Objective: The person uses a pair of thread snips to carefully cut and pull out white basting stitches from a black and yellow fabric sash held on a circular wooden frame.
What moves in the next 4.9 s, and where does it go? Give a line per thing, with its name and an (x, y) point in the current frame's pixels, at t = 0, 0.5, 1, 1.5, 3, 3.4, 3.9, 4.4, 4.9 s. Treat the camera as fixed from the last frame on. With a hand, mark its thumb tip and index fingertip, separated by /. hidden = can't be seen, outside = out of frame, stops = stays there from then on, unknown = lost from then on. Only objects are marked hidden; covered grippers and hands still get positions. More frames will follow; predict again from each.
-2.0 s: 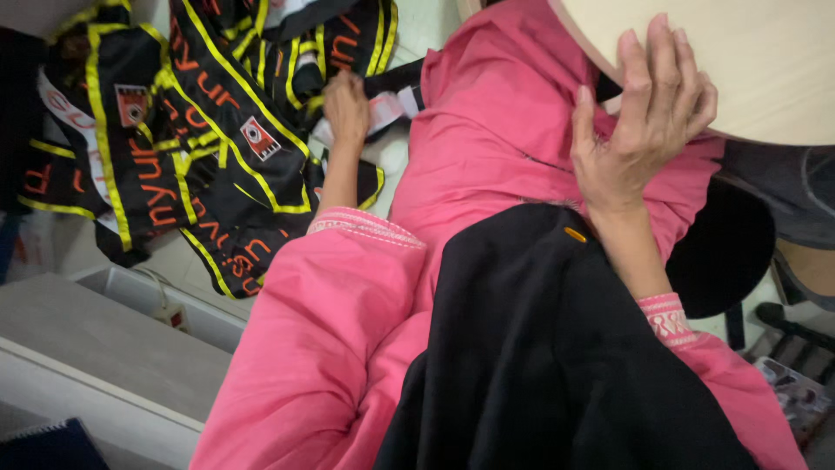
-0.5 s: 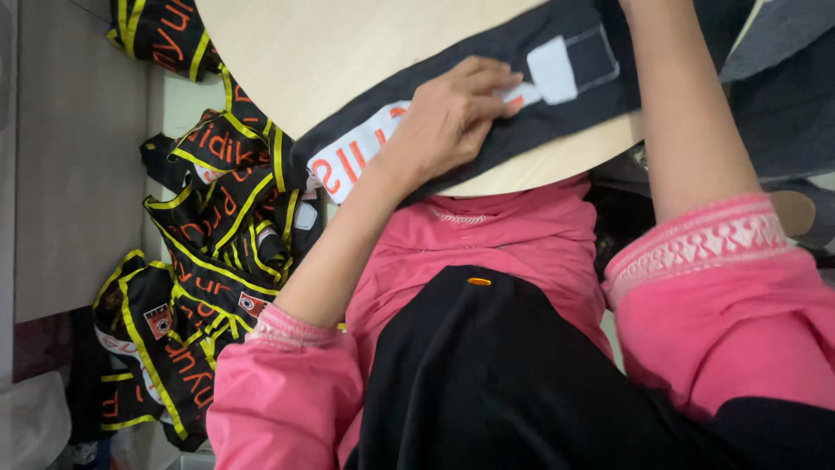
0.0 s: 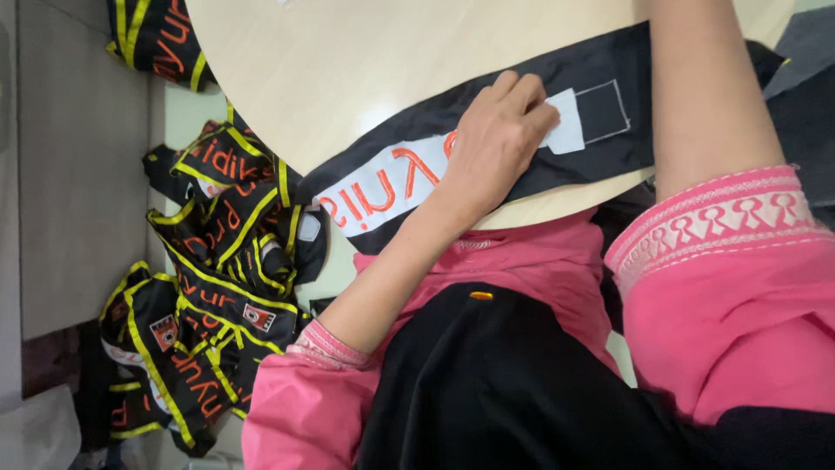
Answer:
black and yellow embroidered sash: (450, 146) (458, 148) (470, 153) (465, 157) (471, 147) (467, 179) (459, 196) (459, 205) (455, 202)
black thread snips: hidden hidden (607, 110) (620, 125) (607, 116) (600, 181) (588, 201) (573, 201) (557, 205)
left hand: (550, 109)/(541, 122) (554, 114)/(547, 106) (549, 102)/(550, 107) (551, 91)/(553, 102) (559, 106)/(554, 101) (547, 146)/(547, 156) (552, 176)/(542, 184) (550, 177)/(542, 183) (545, 169)/(543, 174)

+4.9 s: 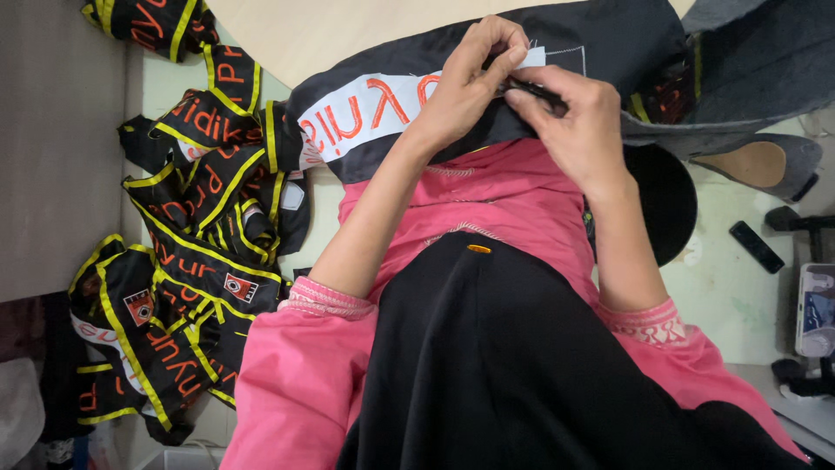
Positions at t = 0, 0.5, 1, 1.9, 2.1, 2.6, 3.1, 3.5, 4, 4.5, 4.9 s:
black and yellow embroidered sash: (437, 94) (454, 89) (446, 110) (402, 67) (398, 72) (403, 87) (397, 86) (394, 88) (391, 87) (390, 89) (405, 96)
black thread snips: (535, 90) (571, 54) (578, 16) (557, 39) (564, 49) (545, 57) (543, 58) (558, 50) (544, 58) (528, 61) (567, 13)
left hand: (522, 48)/(520, 56) (482, 9)/(482, 27) (618, 177)/(640, 173) (486, 65)/(505, 37) (491, 62)/(491, 62) (495, 49)/(490, 49) (488, 44)/(485, 49) (501, 54)/(487, 55) (500, 43)/(486, 53) (494, 34)/(487, 41) (585, 150)/(555, 147)
right hand: (512, 94)/(512, 78) (546, 46)/(544, 29) (574, 15)/(565, 10) (531, 39)/(530, 20) (540, 50)/(539, 32) (521, 63)/(524, 50) (519, 58)/(519, 48) (532, 51)/(530, 38) (514, 57)/(515, 49) (499, 57)/(493, 48) (540, 5)/outside

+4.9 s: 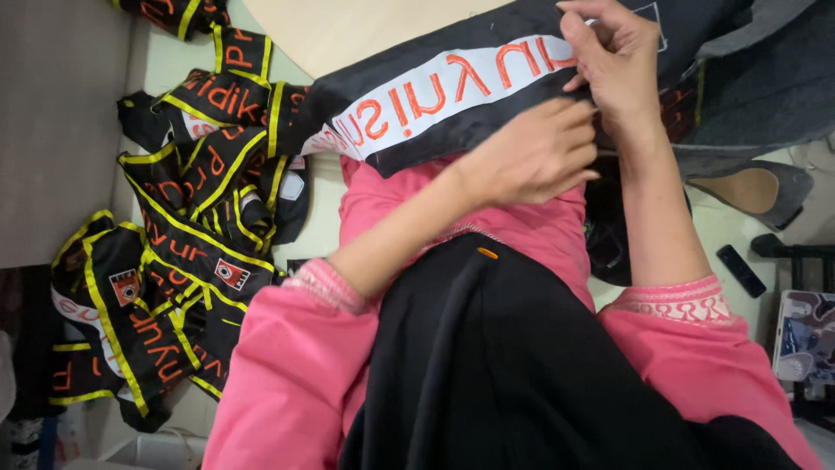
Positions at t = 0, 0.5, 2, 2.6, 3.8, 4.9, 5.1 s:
black and yellow embroidered sash: (424, 94) (423, 96) (411, 102) (400, 106) (397, 104) (392, 106) (389, 106)
black thread snips: (590, 26) (586, 32) (549, 71) (553, 70) (512, 84) (508, 83) (498, 82)
left hand: (599, 159)/(570, 154) (522, 78)/(511, 83) (493, 45)/(496, 54) (474, 58)/(470, 65) (456, 48)/(461, 42) (458, 67)/(451, 72) (461, 66)/(453, 73)
right hand: (565, 16)/(559, 6) (560, 33)/(553, 23) (520, 71)/(513, 57) (527, 71)/(521, 55) (489, 91)/(488, 72) (485, 91)/(484, 71) (473, 88)/(474, 73)

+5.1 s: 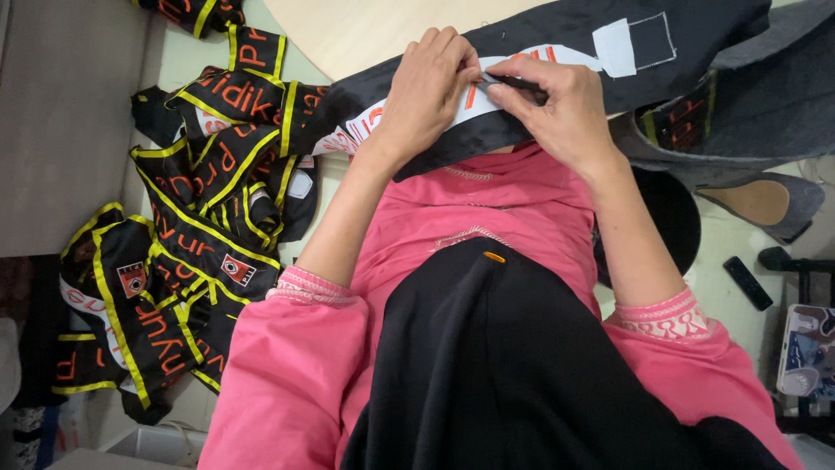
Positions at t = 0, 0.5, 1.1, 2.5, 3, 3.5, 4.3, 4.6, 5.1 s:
black and yellow embroidered sash: (404, 104) (434, 124) (436, 74) (431, 70) (453, 70) (454, 76) (449, 69) (449, 84) (425, 81)
black thread snips: (514, 84) (588, 41) hidden hidden hidden hidden hidden hidden hidden
left hand: (478, 67)/(470, 74) (452, 168)/(453, 158) (429, 25)/(404, 34) unknown
right hand: (489, 89)/(490, 74) (569, 34)/(569, 21) outside/(602, 36) outside/(702, 7) outside outside outside outside (551, 71)/(555, 48)

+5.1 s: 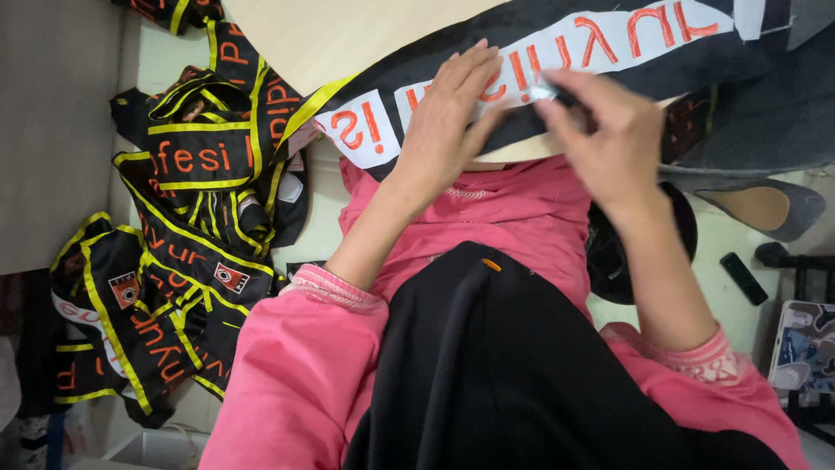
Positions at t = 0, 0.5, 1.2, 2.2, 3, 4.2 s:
black and yellow embroidered sash: (407, 107) (400, 109) (399, 113) (396, 119) (383, 121) (378, 128)
black thread snips: hidden hidden (573, 82) (528, 96) (540, 100) (506, 120)
left hand: (508, 105)/(500, 60) (496, 96)/(499, 68) (509, 88)/(493, 79) (489, 64)/(484, 76) (472, 107)/(458, 99) (463, 92)/(456, 101)
right hand: (540, 100)/(544, 76) (515, 91)/(532, 77) (554, 70)/(556, 55) (506, 87)/(508, 88) (511, 92)/(509, 77) (479, 123)/(478, 105)

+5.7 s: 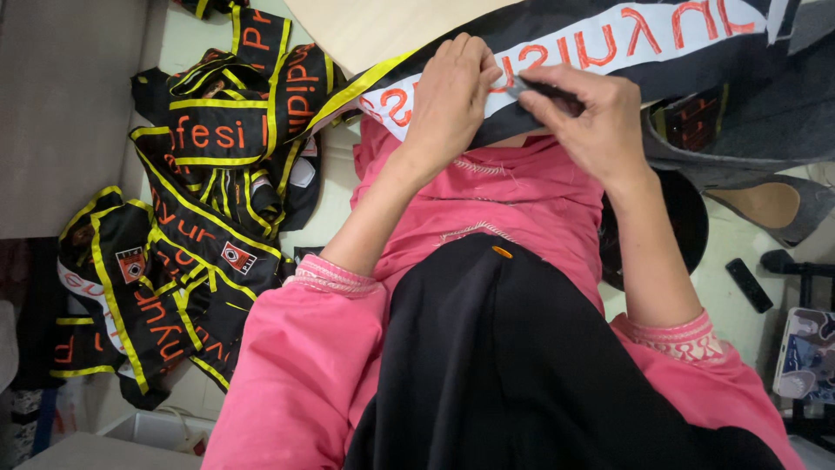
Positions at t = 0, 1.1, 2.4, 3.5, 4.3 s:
black and yellow embroidered sash: (411, 94) (409, 94) (457, 100) (456, 28) (431, 35)
black thread snips: (545, 90) (541, 84) (613, 11) outside (572, 17)
left hand: (495, 68)/(486, 76) (501, 68)/(491, 80) (404, 97)/(383, 84) outside (523, 21)/(518, 6)
right hand: (522, 97)/(525, 78) (519, 90)/(522, 76) (594, 9)/outside outside (556, 18)/(563, 0)

